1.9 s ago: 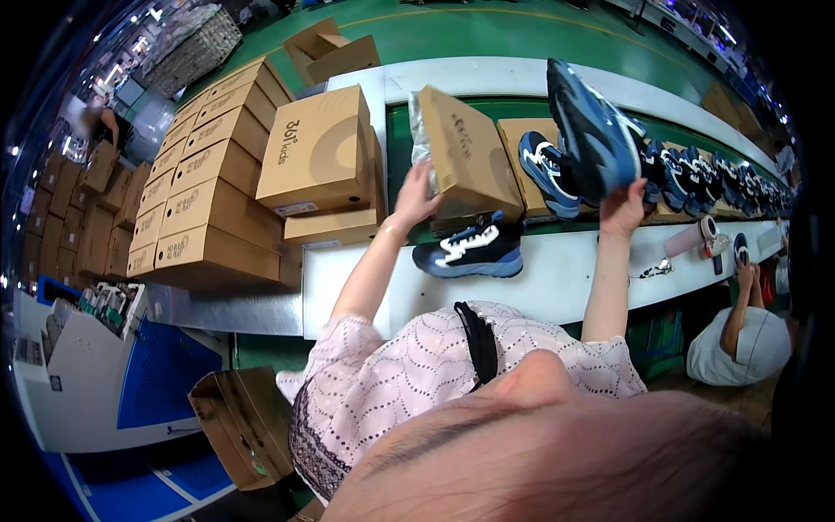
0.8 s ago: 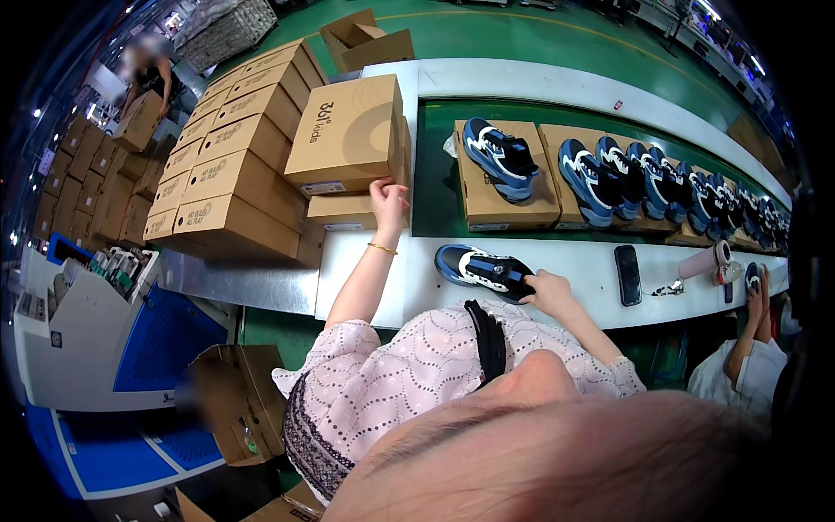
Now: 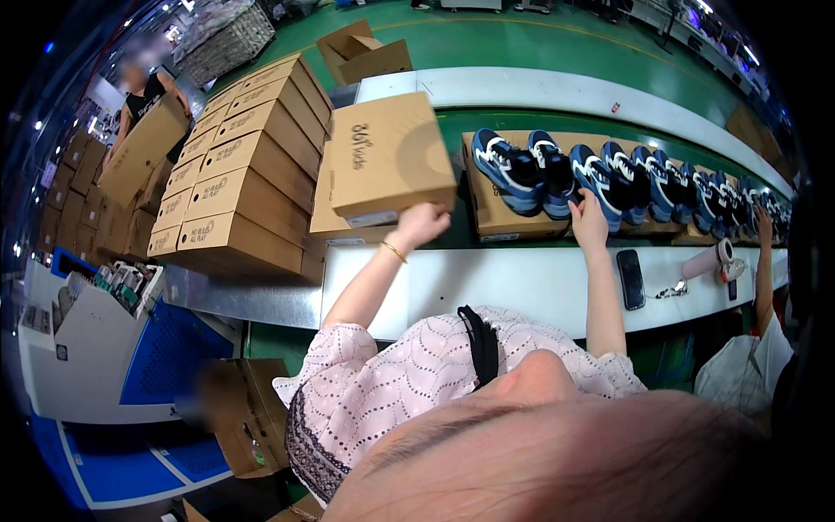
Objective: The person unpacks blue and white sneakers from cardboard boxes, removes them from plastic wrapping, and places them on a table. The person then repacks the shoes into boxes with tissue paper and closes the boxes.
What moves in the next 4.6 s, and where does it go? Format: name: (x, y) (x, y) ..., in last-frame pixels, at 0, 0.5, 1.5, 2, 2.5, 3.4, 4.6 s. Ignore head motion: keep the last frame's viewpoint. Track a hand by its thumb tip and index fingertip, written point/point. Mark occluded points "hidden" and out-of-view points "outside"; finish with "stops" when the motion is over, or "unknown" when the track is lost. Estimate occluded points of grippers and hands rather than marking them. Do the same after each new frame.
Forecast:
brown 361 kids shoebox: (391, 157) (434, 173) (410, 166) (404, 167) (415, 190) (414, 184) (414, 184)
blue and white sneaker: hidden hidden (446, 171) (446, 171) (443, 184) (512, 176) (541, 177)
blue and white sneaker: hidden hidden hidden hidden hidden (446, 214) (414, 267)
white patterned tissue paper: hidden hidden (294, 170) (294, 170) (294, 170) (413, 158) (425, 147)
left hand: (447, 217)/(444, 214) (475, 264)/(483, 239) (444, 237)/(441, 234) (436, 243)/(434, 238) (402, 226)/(394, 215) (455, 166)/(444, 142) (392, 289)/(402, 272)
right hand: (573, 205)/(581, 193) (519, 271)/(517, 267) (453, 211)/(458, 204) (438, 223)/(436, 214) (439, 186)/(439, 172) (566, 189)/(558, 184) (605, 201)/(587, 182)

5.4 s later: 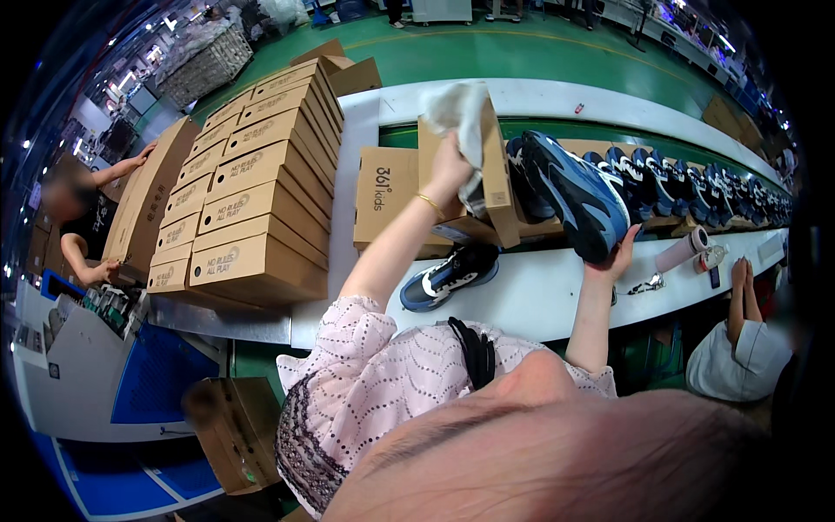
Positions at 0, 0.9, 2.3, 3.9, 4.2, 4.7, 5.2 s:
brown 361 kids shoebox: (472, 176) (456, 188) (470, 178) (481, 185) (486, 182) (482, 179) (497, 177)
blue and white sneaker: (577, 196) (475, 172) (516, 185) (505, 171) (509, 170) (515, 173) (487, 173)
brown 361 kids shoebox: (391, 196) (396, 200) (400, 200) (421, 206) (420, 200) (402, 197) (419, 199)
left hand: (468, 150)/(468, 136) (377, 218)/(367, 221) (370, 223)/(371, 220) (402, 229)/(387, 234) (399, 213)/(403, 214) (371, 230)/(371, 227) (388, 219)/(387, 219)
right hand: (638, 223)/(618, 204) (485, 198)/(493, 185) (529, 196)/(536, 191) (539, 181)/(540, 177) (541, 174)/(543, 171) (543, 182)/(544, 174) (498, 201)/(498, 187)

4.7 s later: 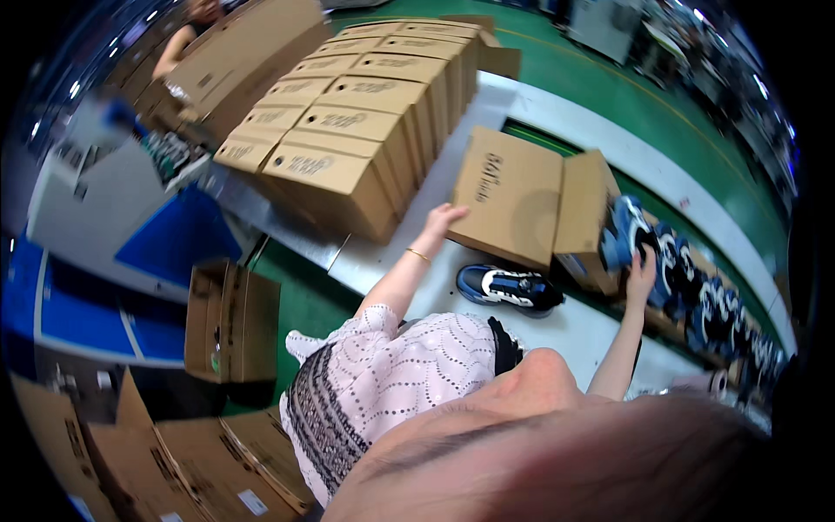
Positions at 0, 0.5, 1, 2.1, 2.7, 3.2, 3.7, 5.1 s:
brown 361 kids shoebox: (587, 219) (601, 225) (606, 226) (621, 246) stops
blue and white sneaker: (626, 235) (597, 218) (637, 258) stops
blue and white sneaker: (509, 288) (509, 288) (509, 288) (506, 286) (643, 265) (650, 272) stops
brown 361 kids shoebox: (509, 196) (520, 205) (524, 207) (527, 212) (534, 215) (528, 212) (535, 219) (546, 230)
blue and white sneaker: hidden hidden hidden hidden hidden (527, 224) (526, 229) (610, 254)
white patterned tissue paper: hidden hidden hidden hidden hidden (522, 199) (522, 199) (546, 212)
left hand: (464, 211)/(465, 207) (484, 208)/(481, 207) (472, 235)/(465, 225) (473, 236)/(472, 230) (494, 234)/(489, 229) (582, 319)/(607, 276) (493, 264)/(490, 250) (534, 232)/(537, 236)
right hand: (638, 254)/(641, 247) (590, 248)/(596, 234) (634, 268)/(624, 275) (540, 312)/(545, 300) (636, 291)/(643, 289) (498, 267)/(499, 256) (523, 251)/(519, 250) (641, 302)/(640, 288)

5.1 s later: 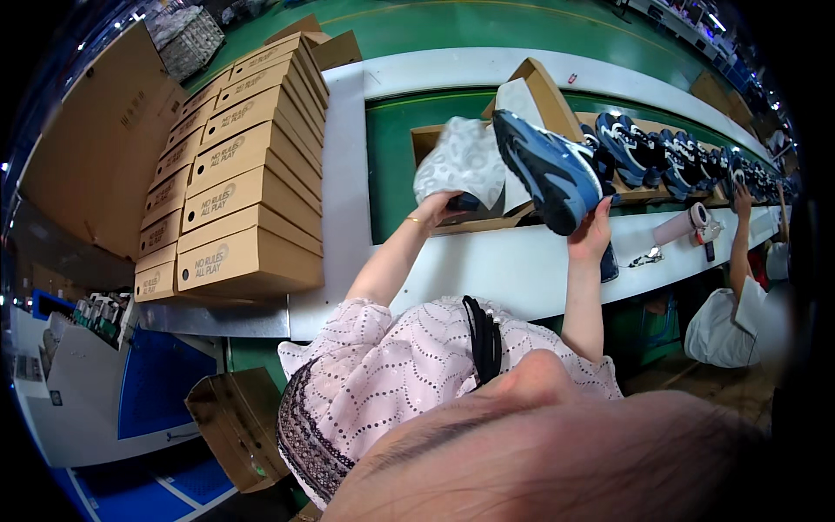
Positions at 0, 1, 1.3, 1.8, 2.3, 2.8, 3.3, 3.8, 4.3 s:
brown 361 kids shoebox: (470, 180) (474, 162) (481, 175) stops
blue and white sneaker: (548, 170) (571, 156) (485, 155) (524, 161) stops
blue and white sneaker: (462, 198) (437, 273) (437, 273) (434, 271) (505, 182) (530, 157) (558, 162) stops
left hand: (460, 189)/(465, 191) (474, 231)/(474, 204) (400, 260)/(391, 244) (397, 267)/(394, 256) (386, 279)/(387, 266) (377, 259)/(372, 240) (356, 211)/(346, 196) (355, 224)/(347, 204) (356, 220)/(350, 200)
right hand: (606, 199)/(598, 185) (622, 188)/(614, 181) (505, 173)/(510, 160) (469, 279)/(465, 265) (543, 205)/(552, 195) (531, 185)/(538, 172) (433, 166)/(434, 164) (388, 94)/(391, 94) (384, 83)/(387, 82)

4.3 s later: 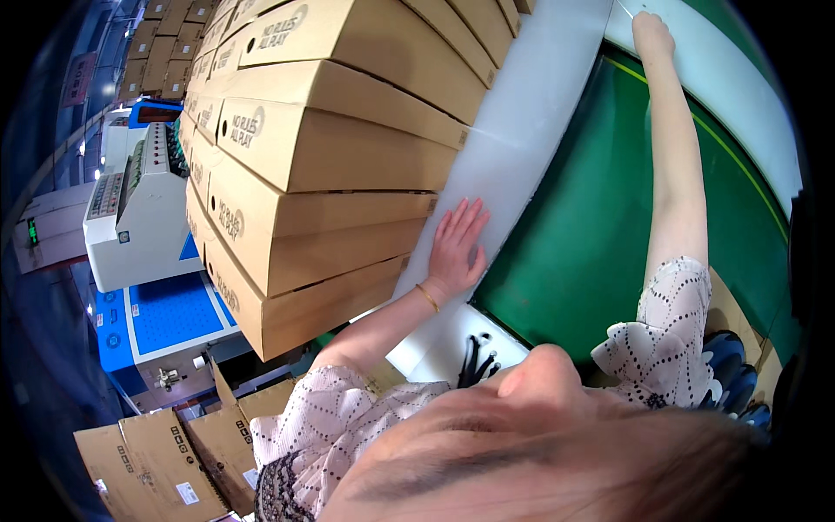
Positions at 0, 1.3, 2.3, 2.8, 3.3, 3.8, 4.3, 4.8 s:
thin white stick: (625, 9) (524, 491) hidden hidden (565, 417) hidden hidden hidden
brown 361 kids shoebox: (294, 307) (281, 280) (439, 374) (550, 318) (616, 264) (582, 361) (628, 283) (646, 306)
left hand: (477, 248)/(486, 215) (219, 290)/(210, 283) (447, 479)/(462, 475) (500, 293)/(486, 231) (558, 259)/(539, 222) (604, 512)/(653, 477) (599, 365)/(628, 343) (313, 250)/(300, 247)
right hand: (640, 26)/(644, 25) (504, 479)/(501, 466) (537, 420)/(534, 403) (530, 428)/(550, 423) (532, 411)/(554, 404) (568, 405)/(584, 391) (733, 415)/(736, 420) (727, 422)/(730, 420)

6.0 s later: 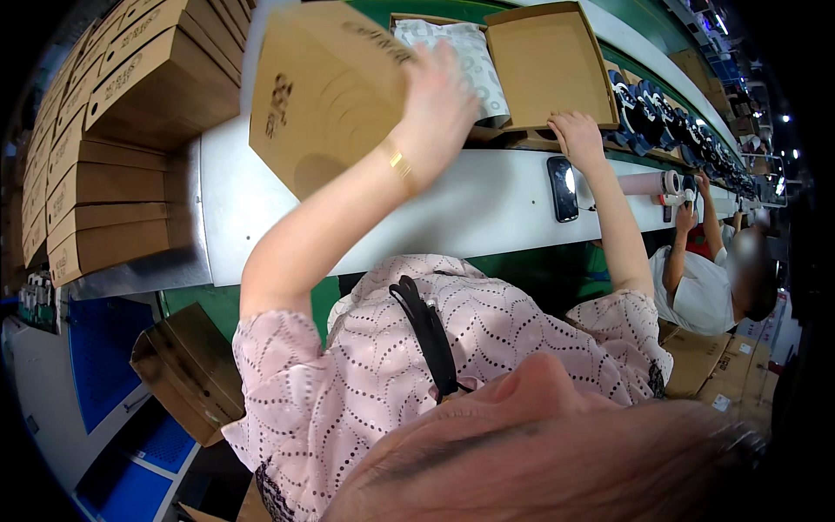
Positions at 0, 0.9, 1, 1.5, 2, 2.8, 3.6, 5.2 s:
thin white stick: hidden (508, 174) (504, 170) (515, 126) (525, 78) (523, 92) (499, 128) hidden
brown 361 kids shoebox: (463, 72) (453, 72) (451, 70) (564, 62) stops
brown 361 kids shoebox: (326, 98) (334, 98) (323, 93) (344, 93) (350, 89) (357, 89) (361, 95) (382, 95)
white patterned tissue paper: hidden hidden hidden (385, 36) (356, 74) stops
left hand: (455, 104)/(448, 83) (264, 132)/(270, 154) (242, 111)/(247, 125) (503, 149)/(504, 109) (450, 126)/(465, 116) (436, 149)/(450, 140) unknown
right hand: (553, 125)/(556, 122) (489, 152)/(483, 145) (485, 153)/(478, 145) (419, 227)/(414, 213) (496, 50)/(481, 69) (512, 84)/(511, 93) (476, 116)/(481, 125) (484, 147)/(476, 153)

